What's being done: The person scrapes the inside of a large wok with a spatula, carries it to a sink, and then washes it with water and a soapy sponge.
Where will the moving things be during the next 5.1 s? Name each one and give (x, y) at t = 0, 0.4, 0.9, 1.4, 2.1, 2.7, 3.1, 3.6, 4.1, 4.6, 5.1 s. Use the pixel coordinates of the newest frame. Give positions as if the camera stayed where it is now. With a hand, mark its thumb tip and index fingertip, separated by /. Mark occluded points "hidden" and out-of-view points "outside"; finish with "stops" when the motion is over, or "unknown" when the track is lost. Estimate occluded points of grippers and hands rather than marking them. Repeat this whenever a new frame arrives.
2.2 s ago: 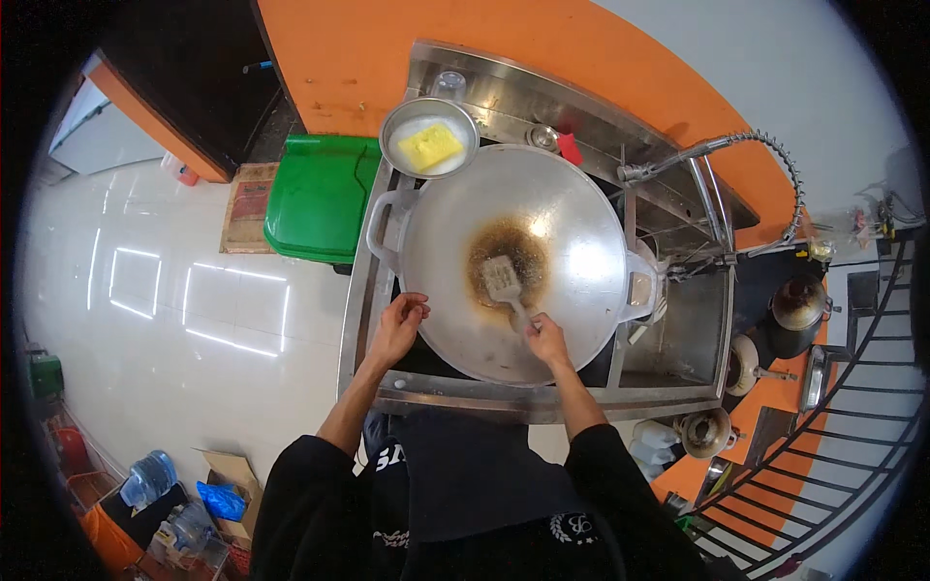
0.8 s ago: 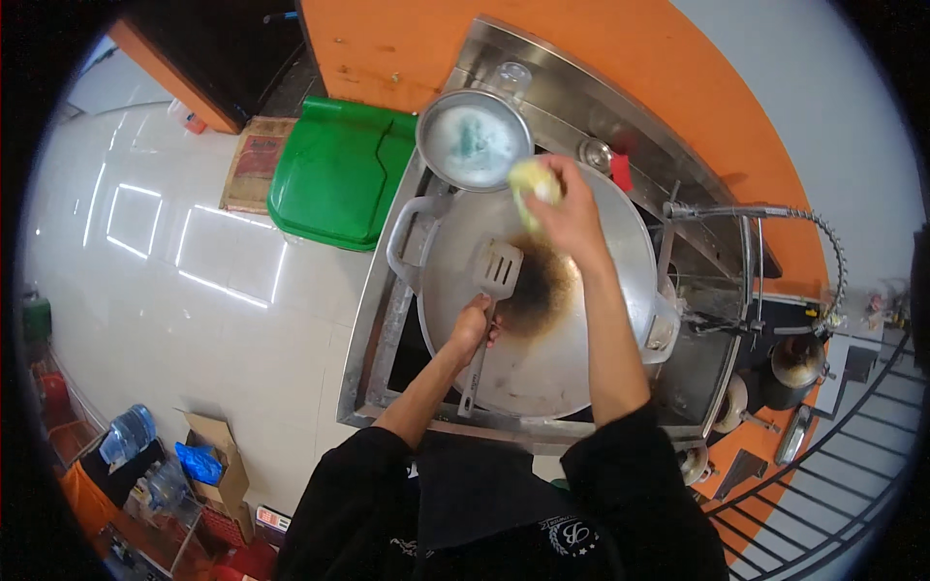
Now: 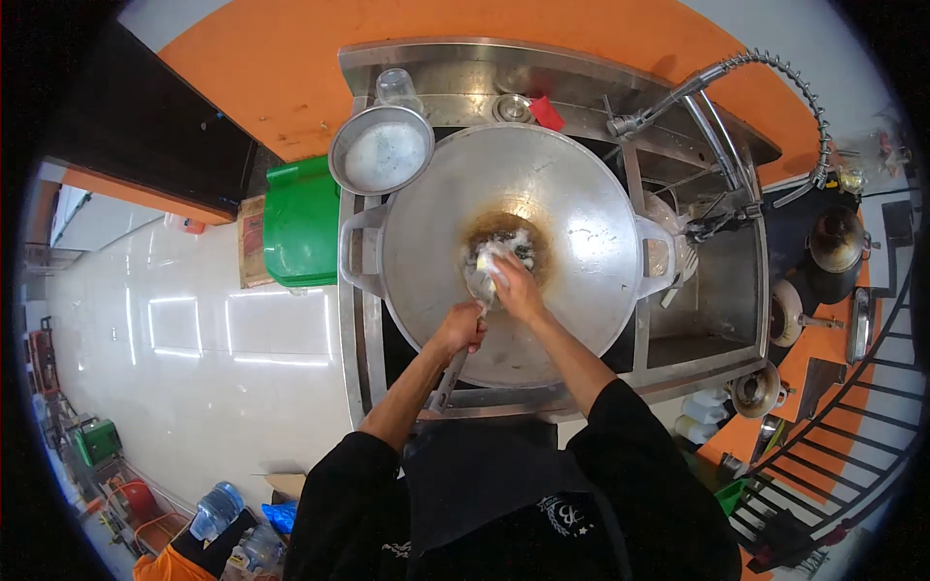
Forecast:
slotted metal spatula: (477, 309) (473, 308) (473, 307) (466, 298) (451, 280) (493, 279) (487, 278) (473, 278) (474, 272) (482, 244) (477, 216)
yellow sponge: (490, 260) (501, 272) (514, 253) (386, 162) (457, 234) (519, 211) (500, 216) (481, 260) (482, 263) (502, 311) (503, 290)
left hand: (483, 304)/(488, 313) (472, 307)/(480, 313) (474, 312)/(477, 316) (476, 306)/(473, 290) (451, 264)/(458, 261) (494, 271)/(500, 281) (489, 275)/(493, 287) (481, 278)/(486, 287) (475, 263)/(487, 258) (470, 228)/(490, 234) (486, 206)/(485, 211)
right hand: (492, 270)/(494, 252) (505, 257)/(489, 258) (508, 240)/(519, 258) (384, 169)/(387, 146) (452, 238)/(450, 209) (512, 228)/(516, 212) (507, 237)/(508, 216) (493, 268)/(478, 245) (490, 276)/(487, 256) (502, 314)/(503, 294) (487, 304)/(498, 284)

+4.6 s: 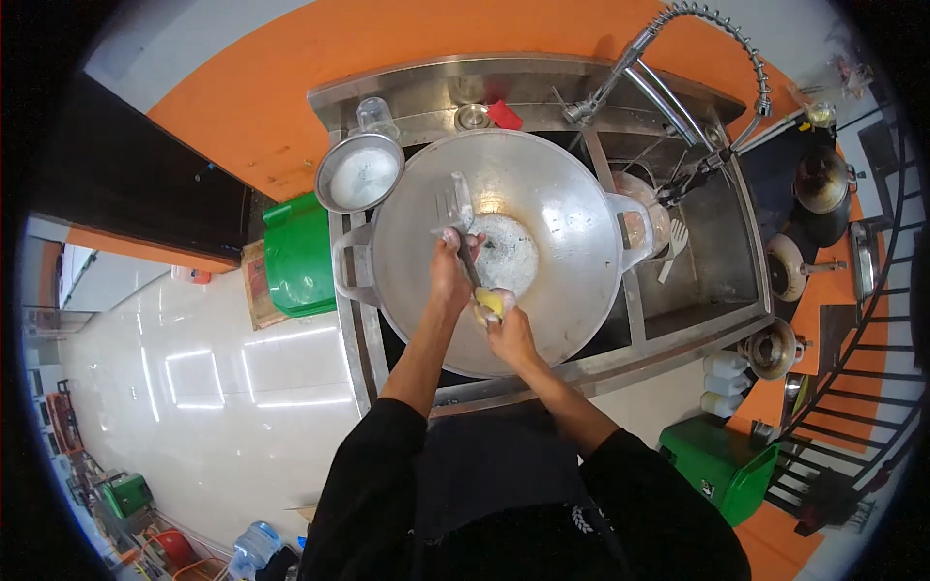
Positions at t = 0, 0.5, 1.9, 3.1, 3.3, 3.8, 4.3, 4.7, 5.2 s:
slotted metal spatula: (462, 244) (450, 216) (400, 273) (377, 367) (397, 355) (416, 324) hidden hidden hidden
yellow sponge: (491, 304) (490, 284) (494, 322) (537, 317) (542, 318) (552, 312) (576, 312) (445, 201) (363, 174)
left hand: (449, 230)/(469, 233) (456, 206)/(457, 211) (389, 246)/(403, 281) (396, 362)/(394, 354) (409, 355)/(407, 354) (423, 325)/(423, 321) (421, 323)/(435, 320) (402, 339)/(406, 335) (366, 282)/(347, 259)
right hand: (491, 306)/(489, 286) (476, 299)/(485, 280) (484, 331)/(493, 315) (521, 321)/(525, 314) (524, 322)/(527, 316) (532, 318)/(536, 310) (552, 313)/(554, 302) (442, 207)/(453, 175) (366, 193)/(364, 154)

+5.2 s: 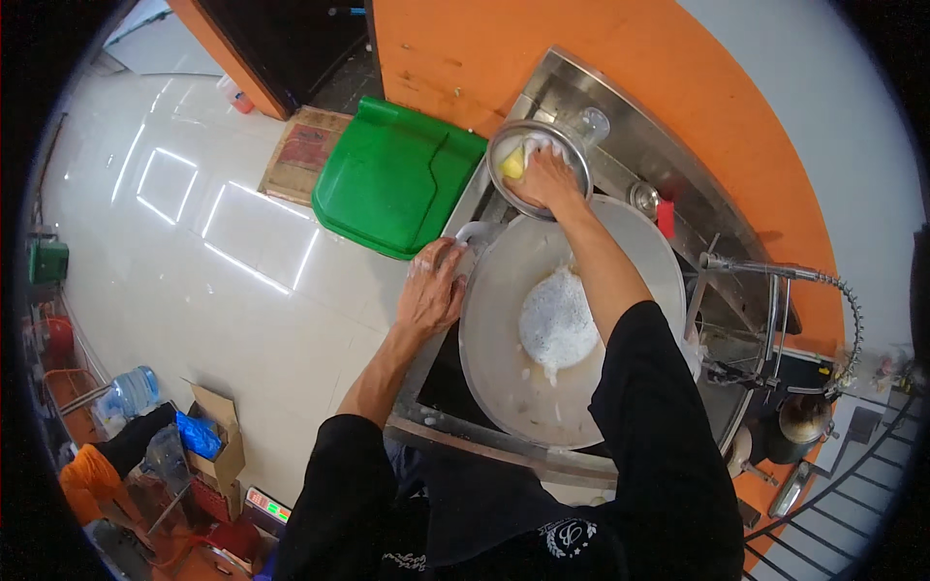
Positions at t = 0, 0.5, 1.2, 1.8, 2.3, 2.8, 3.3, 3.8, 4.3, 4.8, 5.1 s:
yellow sponge: (517, 161) (526, 151) (533, 223) (478, 252) (460, 274) (474, 314) (483, 303) (477, 318) (476, 354) (487, 393) (511, 426)
left hand: (460, 279)/(461, 245) (456, 272)/(455, 232) (456, 269)/(454, 232) (448, 261)/(450, 230) (456, 270)/(451, 231) (449, 261)/(455, 231) stops
right hand: (508, 182)/(531, 143) (515, 165)/(527, 145) (522, 226)/(538, 202) (468, 265)/(489, 231) (453, 264)/(467, 239) (466, 318)/(472, 301) (459, 314)/(469, 295) (455, 336)/(464, 320) (464, 371)/(473, 358) (484, 399)/(489, 385) (510, 417)/(515, 404)

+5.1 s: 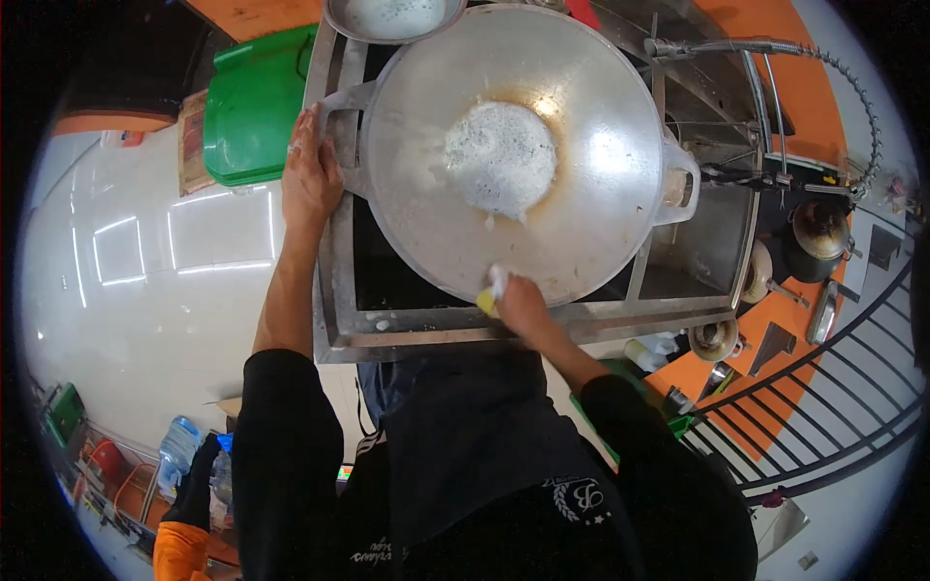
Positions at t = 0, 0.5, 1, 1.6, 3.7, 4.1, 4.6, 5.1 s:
yellow sponge: (491, 296) (530, 258) (474, 130) (511, 273) (611, 167) (607, 126) (588, 91) (566, 118)
right hand: (485, 286)/(487, 269) (525, 266)/(527, 255) (468, 141)/(482, 103) (511, 287)/(496, 261) (620, 186)/(621, 185) (618, 144)/(602, 122) (608, 117)/(590, 93) (589, 127)/(578, 117)

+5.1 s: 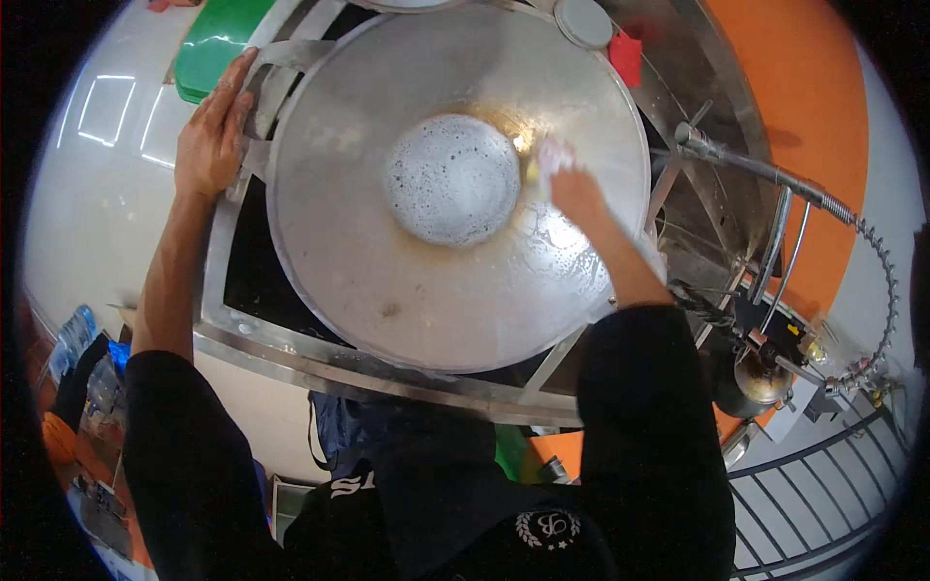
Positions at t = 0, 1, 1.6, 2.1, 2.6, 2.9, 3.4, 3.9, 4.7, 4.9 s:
yellow sponge: (542, 166) (436, 63) (413, 51) (500, 31) (491, 15) (529, 23) (538, 47) (589, 86) (620, 135) (609, 126)
left hand: (246, 90)/(257, 48) (244, 104)/(252, 57) (253, 103)/(261, 54) (248, 109)/(255, 60) (250, 107)/(257, 60) (247, 109)/(254, 61) (245, 107)/(253, 60) (246, 104)/(256, 59) (240, 108)/(248, 63) (245, 102)/(254, 56)
right hand: (563, 185)/(557, 170) (406, 70)/(450, 48) (406, 28)/(464, 31) (464, 24)/(520, 42) (478, 24)/(508, 20) (494, 22)/(523, 19) (527, 71)/(542, 46) (572, 89)/(595, 76) (617, 156)/(624, 133) (610, 152)/(616, 124)

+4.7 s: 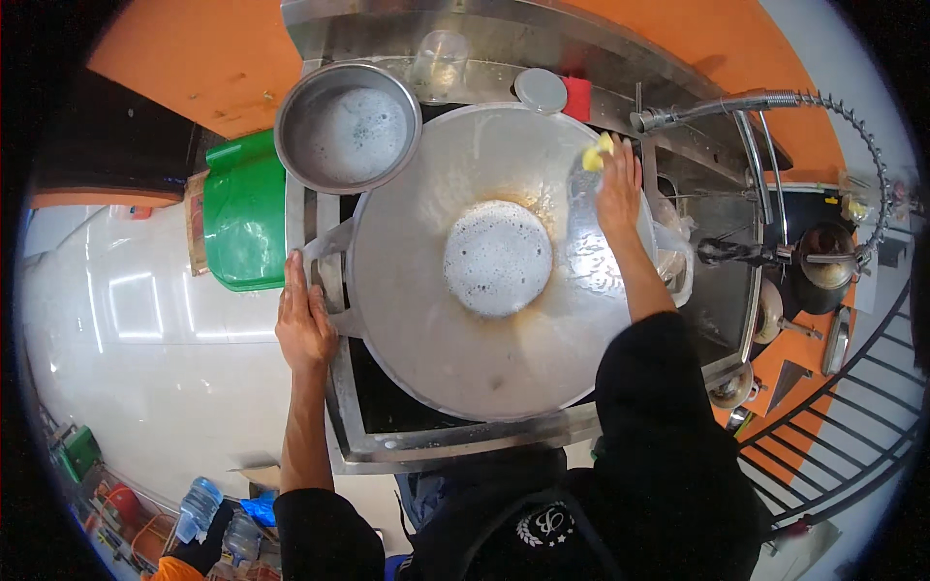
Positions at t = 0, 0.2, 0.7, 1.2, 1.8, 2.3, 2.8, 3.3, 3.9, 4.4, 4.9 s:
yellow sponge: (599, 153) (587, 149) (569, 153) (595, 165) (566, 248) (505, 246) (408, 246) (522, 259) (386, 297) (541, 306) (544, 315)
right hand: (606, 171)/(601, 149) (599, 170)/(590, 144) (596, 175)/(575, 151) (623, 188)/(601, 165) (588, 240)/(570, 222) (527, 246)/(504, 232) (417, 267)/(416, 234) (500, 281)/(500, 263) (393, 324)/(394, 287) (539, 324)/(539, 297) (553, 328)/(543, 302)

